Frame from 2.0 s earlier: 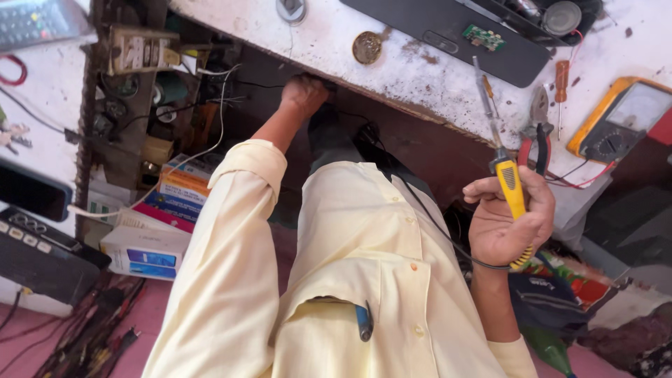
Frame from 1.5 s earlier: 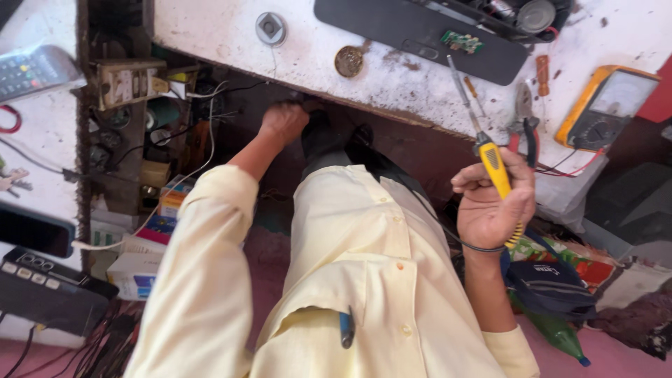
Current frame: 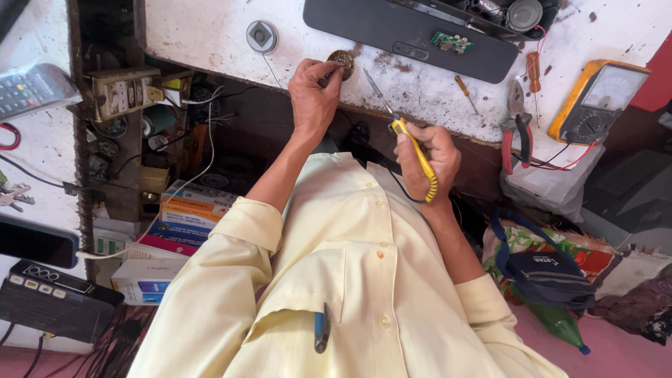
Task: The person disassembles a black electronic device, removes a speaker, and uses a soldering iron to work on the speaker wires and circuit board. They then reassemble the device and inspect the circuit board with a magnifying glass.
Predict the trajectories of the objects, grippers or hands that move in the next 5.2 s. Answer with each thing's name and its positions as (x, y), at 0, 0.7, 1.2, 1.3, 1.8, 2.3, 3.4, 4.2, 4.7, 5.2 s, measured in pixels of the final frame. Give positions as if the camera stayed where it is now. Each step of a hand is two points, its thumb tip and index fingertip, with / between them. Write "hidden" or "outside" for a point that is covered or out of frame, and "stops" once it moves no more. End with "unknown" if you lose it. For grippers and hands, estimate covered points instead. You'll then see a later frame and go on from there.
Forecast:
yellow soldering iron: (401, 129) (388, 116) (392, 112) (398, 113) (391, 112) (392, 116) (382, 122) (385, 91) (375, 72) (339, 57)
small round speaker driver with wires: (261, 37) (261, 37) (261, 37) (261, 37) (261, 37) (261, 37) (261, 37) (271, 39) (301, 65) (315, 90)
left hand: (341, 69)/(340, 64) (339, 69)/(338, 66) (338, 68)/(336, 67) (335, 67)/(331, 66) (324, 73)/(322, 72) (325, 71)/(324, 74) (332, 72)/(330, 75) (274, 58)/(270, 52) (291, 71)/(287, 70) (319, 99)/(315, 98)
right hand: (406, 136)/(409, 132) (393, 118)/(396, 118) (402, 115)/(403, 118) (407, 115)/(407, 118) (401, 113)/(403, 118) (404, 119)/(404, 122) (393, 126)/(396, 126) (393, 110)/(389, 98) (367, 97)/(364, 85) (330, 94)/(332, 68)

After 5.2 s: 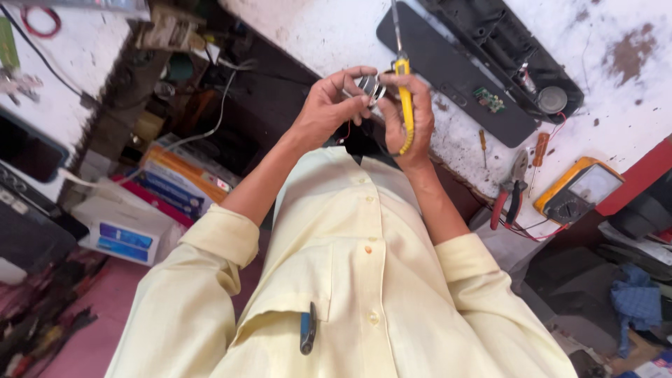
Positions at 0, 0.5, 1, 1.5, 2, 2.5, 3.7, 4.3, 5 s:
yellow soldering iron: (402, 69) (404, 68) (461, 132) (422, 167) (418, 165) (418, 166) outside outside outside
small round speaker driver with wires: (370, 89) (366, 89) (367, 87) (368, 85) (369, 87) (370, 89) (217, 83) (245, 86) (407, 120)
left hand: (365, 99)/(362, 96) (365, 104)/(353, 107) (366, 100)/(365, 91) (367, 102)/(356, 104) (369, 102)/(370, 82) (370, 104)/(370, 83) (225, 98)/(214, 100) (248, 100)/(244, 93) (395, 138)/(386, 134)
right hand: (379, 99)/(393, 76) (394, 95)/(397, 77) (474, 149)/(476, 127) (435, 174)/(434, 169) (431, 170)/(429, 165) (431, 170)/(429, 166) outside (325, 11)/outside (428, 128)/(410, 103)

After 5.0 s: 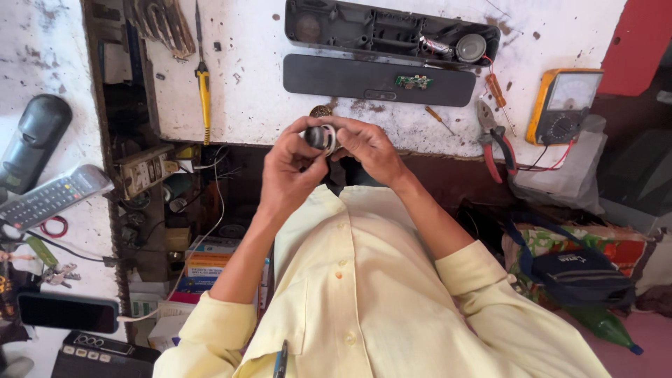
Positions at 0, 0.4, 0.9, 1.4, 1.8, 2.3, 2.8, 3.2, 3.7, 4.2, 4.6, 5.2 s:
yellow soldering iron: (203, 79) (203, 79) (203, 79) (203, 79) (205, 88) (266, 104) (282, 184) (283, 181) (279, 182) (289, 171) (233, 142) (197, 112)
small round speaker driver with wires: (320, 138) (341, 127) (339, 127) (264, 143) (191, 172) (194, 159) (196, 151) (196, 150) (195, 148) (196, 148) (182, 161) (141, 185)
left hand: (323, 155)/(312, 157) (350, 148)/(340, 148) (345, 146)/(335, 152) (271, 157)/(266, 167) (204, 178)/(203, 191) (205, 165)/(206, 174) (208, 160)/(206, 169) (208, 158)/(206, 169) (209, 157)/(206, 170) (208, 157)/(206, 167) (189, 169)/(186, 180) (150, 193)/(150, 200)
right hand: (341, 132)/(321, 121) (359, 126)/(338, 110) (368, 119)/(342, 107) (294, 132)/(283, 123) (223, 138)/(205, 114) (272, 115)/(287, 114) (313, 182)/(301, 172) (315, 179)/(303, 169) (313, 179)/(302, 169) (322, 168)/(313, 157) (262, 152)/(256, 142) (214, 138)/(198, 109)

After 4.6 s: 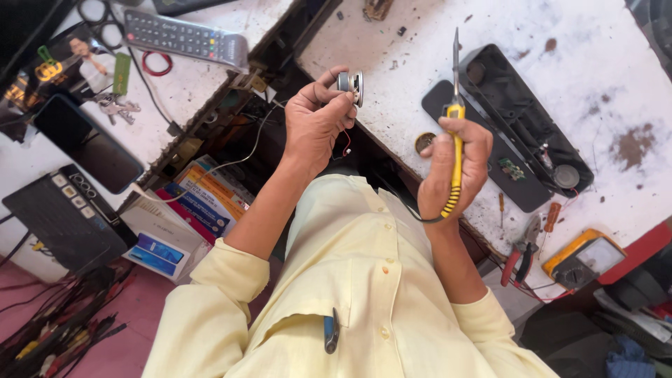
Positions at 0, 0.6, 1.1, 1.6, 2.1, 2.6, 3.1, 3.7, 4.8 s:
yellow soldering iron: (456, 113) (373, 56) (357, 45) stops
small round speaker driver with wires: (351, 86) (309, 77) (327, 71) (370, 77) (451, 88) (482, 94) (470, 112) (483, 87) (462, 82)
left hand: (348, 96)/(339, 103) (309, 88)/(303, 94) (328, 85)/(325, 81) (374, 95)/(365, 99) (443, 108)/(434, 111) (467, 109)/(456, 100) (457, 124)/(482, 107) (475, 95)/(500, 74) (454, 76)/(456, 82)
right hand: (448, 137)/(448, 125) (354, 85)/(369, 53) (362, 89)/(367, 51) (393, 125)/(395, 110) (439, 145)/(440, 117) (420, 177)/(425, 142) (466, 192)/(480, 172) (515, 165)/(520, 155) (514, 163)/(515, 154)

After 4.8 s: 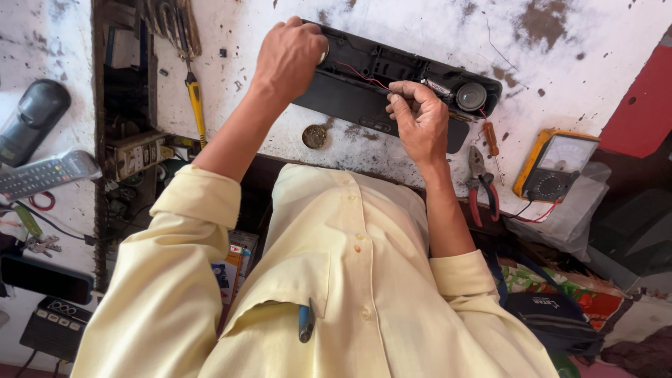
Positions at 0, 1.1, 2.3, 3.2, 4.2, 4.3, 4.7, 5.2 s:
small round speaker driver with wires: (318, 50) (315, 57) (314, 64) (315, 64) (320, 59) stops
small green circuit board: (401, 115) (401, 115) (401, 115) (401, 115) (401, 115) (401, 115) (409, 120) (417, 125)
left hand: (307, 50)/(313, 54) (300, 56)/(302, 55) (307, 69)/(309, 55) (308, 66)/(316, 51) (369, 75)/(363, 68) (367, 74)/(363, 69) (370, 92)/(379, 66) (379, 109)/(383, 107)
right hand: (393, 95)/(392, 86) (392, 97)/(389, 89) (394, 99)/(391, 90) (404, 78)/(400, 71) (398, 70)/(400, 71) (399, 70)/(400, 69) (398, 99)/(398, 89) (427, 129)/(432, 124)

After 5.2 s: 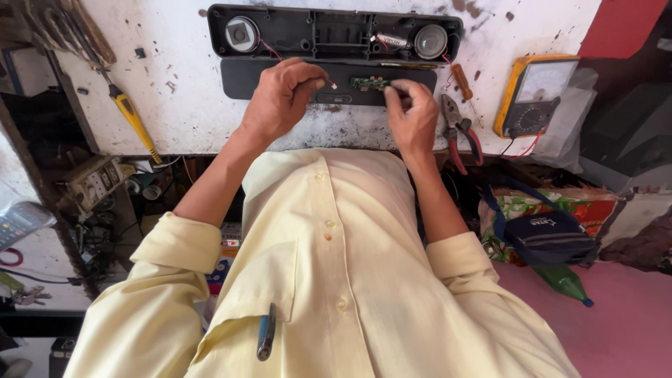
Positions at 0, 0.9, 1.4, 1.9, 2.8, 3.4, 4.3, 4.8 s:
small green circuit board: (371, 84) (346, 74) (327, 50) (330, 44) (323, 51) (323, 53) (327, 54) (334, 66)
left hand: (319, 79)/(324, 76) (317, 68)/(318, 70) (319, 61)/(321, 60) (322, 62)/(322, 60) (320, 81)/(324, 65) (322, 81)/(326, 63) (326, 81)/(325, 63) (326, 82)/(314, 75)
right hand: (384, 85)/(390, 78) (354, 83)/(362, 76) (340, 62)/(348, 58) (338, 63)/(348, 63) (337, 66)/(341, 61) (335, 70)/(341, 66) (334, 70)/(342, 70) (333, 77)/(340, 73)

